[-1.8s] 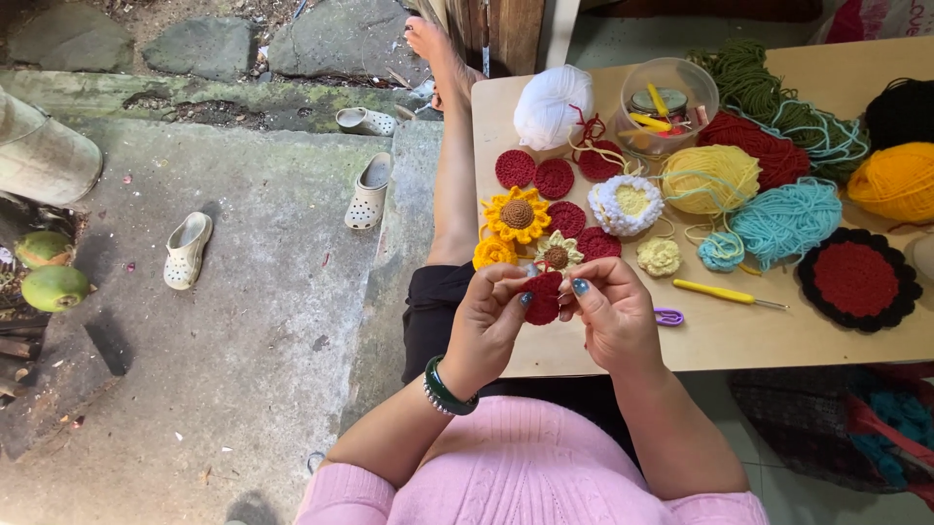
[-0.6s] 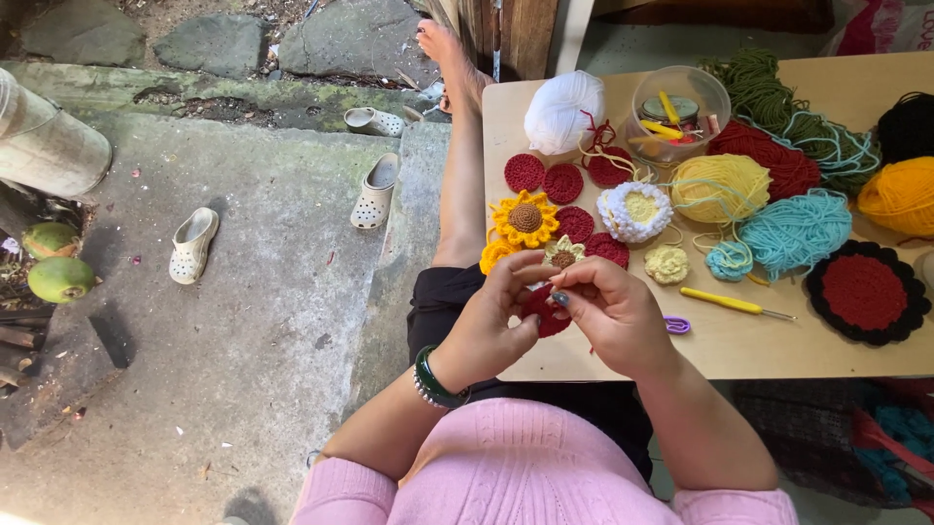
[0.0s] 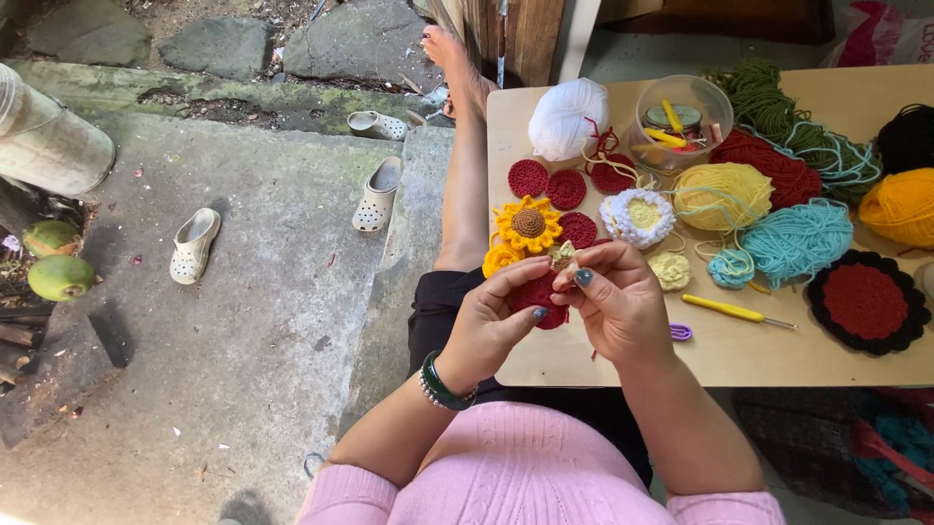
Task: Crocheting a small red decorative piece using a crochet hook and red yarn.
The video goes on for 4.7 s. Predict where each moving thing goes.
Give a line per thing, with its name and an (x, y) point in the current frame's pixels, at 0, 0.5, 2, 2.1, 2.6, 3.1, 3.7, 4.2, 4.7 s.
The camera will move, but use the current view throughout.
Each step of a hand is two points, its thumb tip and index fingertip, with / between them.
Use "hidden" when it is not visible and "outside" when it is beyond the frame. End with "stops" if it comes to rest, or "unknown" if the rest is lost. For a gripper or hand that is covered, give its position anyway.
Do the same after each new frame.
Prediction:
small dark red crocheted circle: (541, 300) (536, 284) (539, 267) (538, 266) (544, 272) (538, 268) (539, 274) stops
left hand: (548, 312)/(549, 268) (537, 302)/(536, 268) (527, 278)/(526, 249) (525, 278)/(526, 246) (531, 294)/(535, 256) (530, 290)/(532, 253) (531, 292)/(535, 255) (535, 294)/(538, 257) (535, 299)/(532, 262)
right hand: (582, 273)/(585, 258) (567, 304)/(565, 287) (587, 311)/(587, 303) (586, 310)/(586, 303) (569, 293)/(556, 285) (571, 294)/(550, 283) (562, 300)/(550, 293) (558, 303)/(543, 293) (546, 309)/(543, 301)

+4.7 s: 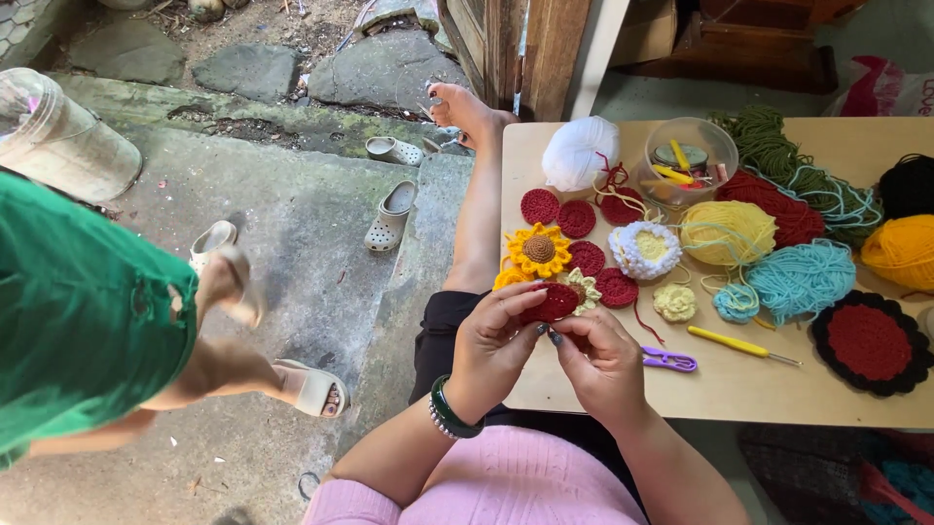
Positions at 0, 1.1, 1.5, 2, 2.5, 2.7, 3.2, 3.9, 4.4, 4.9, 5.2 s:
small dark red crocheted circle: (549, 303) (544, 308) (544, 314) (542, 319) (542, 318) (545, 319) (548, 316) (546, 333) (554, 342) (550, 333) (548, 331)
left hand: (544, 324)/(543, 288) (537, 328)/(532, 295) (536, 339)/(536, 312) (530, 326)/(536, 291) (534, 329)/(535, 303) (537, 330)/(538, 304) (535, 332)/(536, 305) (529, 344)/(506, 266) (535, 349)/(515, 269) stops
right hand: (555, 335)/(553, 327) (543, 341)/(542, 336) (540, 349)/(545, 343) (544, 342)/(545, 337) (543, 347)/(545, 344) (545, 346)/(546, 342) (546, 347)/(547, 342) (538, 350)/(545, 307) (559, 315)/(559, 312) (549, 331)/(548, 319) (565, 317)/(559, 315)

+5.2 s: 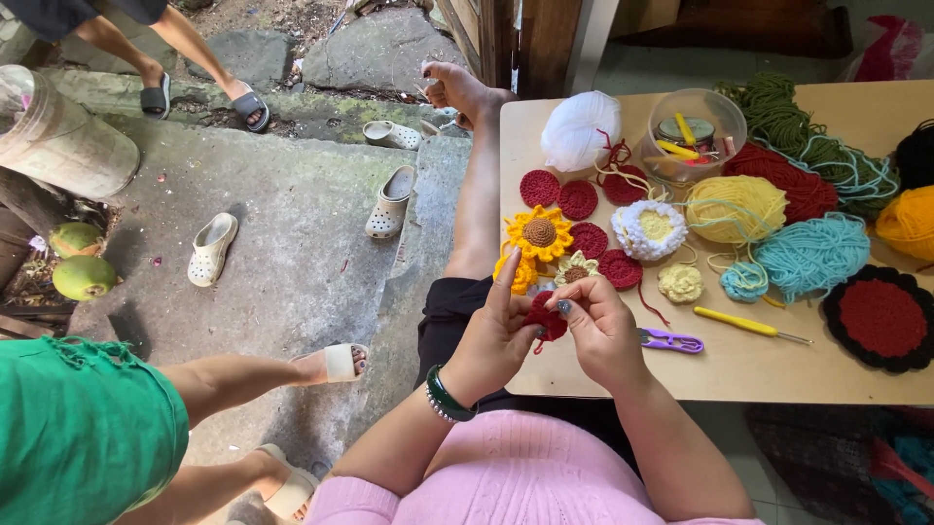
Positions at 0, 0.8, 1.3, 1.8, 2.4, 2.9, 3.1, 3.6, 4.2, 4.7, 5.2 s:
small dark red crocheted circle: (546, 315) (557, 319) (551, 321) (550, 326) (554, 323) (538, 295) (536, 296) (542, 291) stops
left hand: (536, 332)/(512, 249) (544, 343)/(520, 257) (544, 332)/(526, 259) (539, 330)/(539, 268) (537, 325)/(548, 286) (526, 313)/(529, 274) (526, 316)/(530, 277) (536, 312)/(533, 285) stops
right hand: (564, 300)/(557, 298) (597, 277)/(597, 280) (590, 278)/(594, 275) (577, 284)/(577, 278) (584, 278)/(584, 272) (565, 317)/(566, 312) (572, 311)/(572, 303) (580, 303)/(582, 291) (593, 296)/(601, 287) (560, 315)/(557, 297) (561, 313)/(546, 305)

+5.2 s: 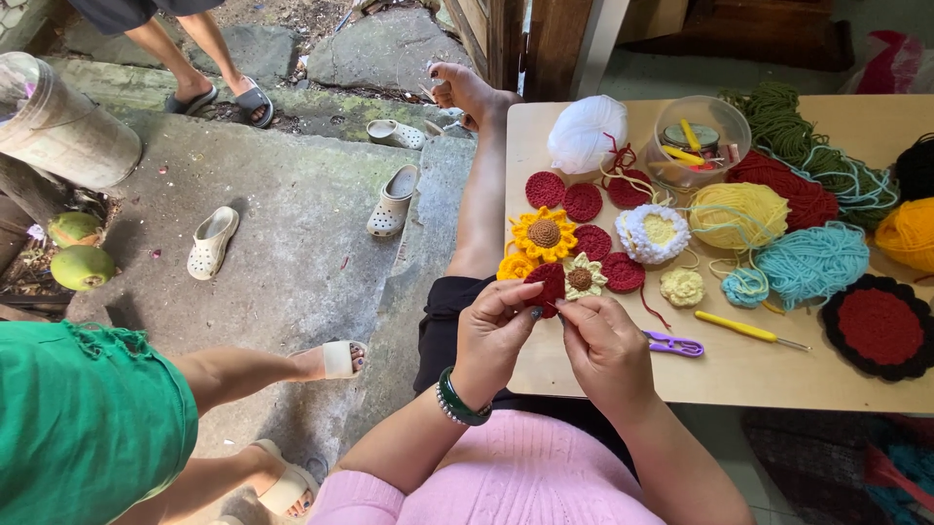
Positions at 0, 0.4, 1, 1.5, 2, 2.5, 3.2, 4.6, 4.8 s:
left hand: (542, 310)/(540, 280) (537, 309)/(536, 282) (539, 312)/(536, 283) (539, 316)/(536, 289) (528, 312)/(531, 284) (532, 316)/(529, 290) (525, 316)/(530, 284) (519, 313)/(520, 284) (522, 315)/(521, 286)
right hand: (567, 316)/(552, 307) (566, 315)/(550, 308) (559, 318)/(548, 308) (556, 320)/(551, 311) (552, 321)/(545, 311) (549, 321)/(544, 312) (544, 323)/(541, 312) stops

